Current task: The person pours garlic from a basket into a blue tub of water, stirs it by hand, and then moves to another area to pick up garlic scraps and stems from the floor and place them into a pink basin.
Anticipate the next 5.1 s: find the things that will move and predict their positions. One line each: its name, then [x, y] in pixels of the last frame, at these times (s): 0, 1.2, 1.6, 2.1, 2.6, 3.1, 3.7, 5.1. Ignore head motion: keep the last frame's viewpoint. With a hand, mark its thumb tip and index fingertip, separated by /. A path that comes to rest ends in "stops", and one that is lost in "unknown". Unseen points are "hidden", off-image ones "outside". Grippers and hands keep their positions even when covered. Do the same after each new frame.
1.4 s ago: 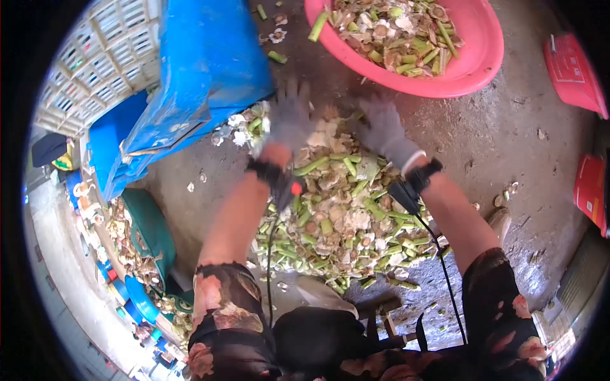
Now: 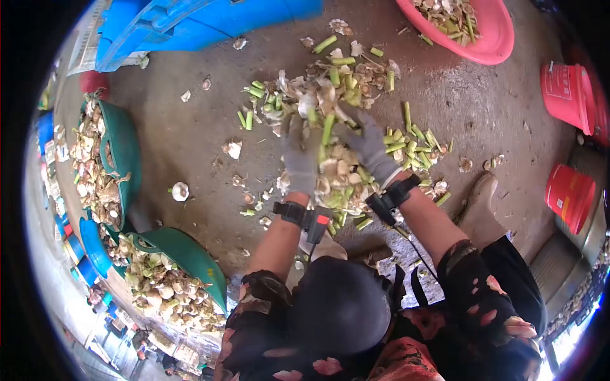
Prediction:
pink plastic basin: [456, 14] [456, 14] [456, 14] [456, 14] [456, 14] [456, 14] [439, 59] [414, 79]
bunch of garlic scraps and green stems: [332, 138] [373, 136] [369, 130] [399, 118] [403, 120] [396, 151] [381, 165] [357, 202]
left hand: [311, 131]/[298, 115] [356, 38]/[340, 22] [355, 53]/[352, 32] outside [396, 64]/[398, 45] [413, 50]/[406, 46] [401, 49]/[400, 46] [378, 56]/[363, 47]
right hand: [338, 126]/[344, 104] [424, 58]/[428, 47] [394, 56]/[400, 41] [474, 47]/[461, 42] [437, 60]/[444, 48] [462, 141]/[471, 132] [408, 170]/[416, 158] [472, 103]/[482, 90]

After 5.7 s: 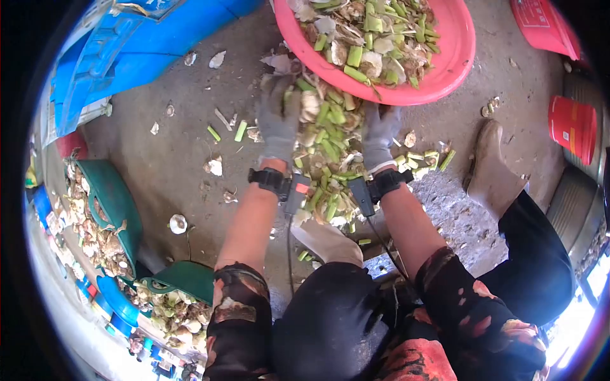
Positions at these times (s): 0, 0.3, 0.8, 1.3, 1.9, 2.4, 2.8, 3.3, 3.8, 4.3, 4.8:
bunch of garlic scraps and green stems: [328, 138] [338, 146] [354, 192] [330, 156] [332, 176] [339, 182] [387, 79] [344, 163] [309, 171] [344, 154] [352, 140]
left hand: [295, 96]/[290, 82] [320, 119]/[319, 108] outside [300, 66]/[294, 63] [271, 161]/[262, 144] [338, 181]/[329, 162] [390, 91]/[376, 62] [250, 237]/[232, 232] [286, 195]/[266, 181] [283, 150]/[272, 136] [355, 151]/[349, 136]
right hand: [369, 96]/[384, 88] [347, 121]/[349, 109] [460, 29]/[454, 16] [362, 112]/[369, 96] [385, 199]/[375, 211] [347, 183]/[324, 177] [413, 78]/[370, 87] [363, 222]/[357, 218] [331, 183]/[323, 174] [411, 169]/[418, 161] [362, 145]/[360, 131]

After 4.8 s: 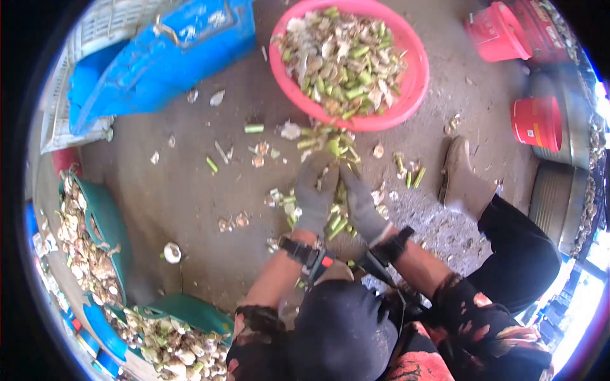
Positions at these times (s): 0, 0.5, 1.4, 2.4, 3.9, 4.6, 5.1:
bunch of garlic scraps and green stems: [334, 162] [335, 189] [333, 197] [363, 98] [312, 213] [340, 129] [315, 224]
left hand: [337, 167]/[331, 156] [243, 81]/[234, 71] [326, 192]/[320, 165] [368, 130]/[365, 83] [307, 233]/[297, 189] [347, 158]/[351, 131] [255, 237]/[239, 233]
right hand: [342, 165]/[339, 156] [426, 124]/[429, 113] [352, 190]/[348, 174] [364, 119]/[371, 90] [336, 222]/[342, 197] [335, 166]/[331, 145] [365, 239]/[361, 241]

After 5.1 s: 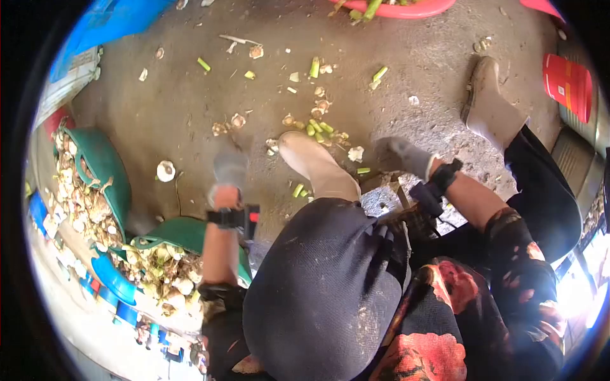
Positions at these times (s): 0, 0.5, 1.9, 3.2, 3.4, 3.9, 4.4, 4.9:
bunch of garlic scraps and green stems: [322, 126] [317, 127] [272, 58] outside stops
left hand: [252, 140]/[235, 137] [306, 143]/[281, 119] [208, 70]/[195, 64] outside [251, 48]/[232, 41] [289, 123]/[303, 109] [284, 124]/[293, 114] [276, 102]/[272, 94]
right hand: [379, 147]/[373, 148] [333, 133]/[328, 128] [285, 23]/[277, 11] outside [368, 39]/[378, 30] [336, 45]/[350, 41] [470, 23]/[455, 13] unknown

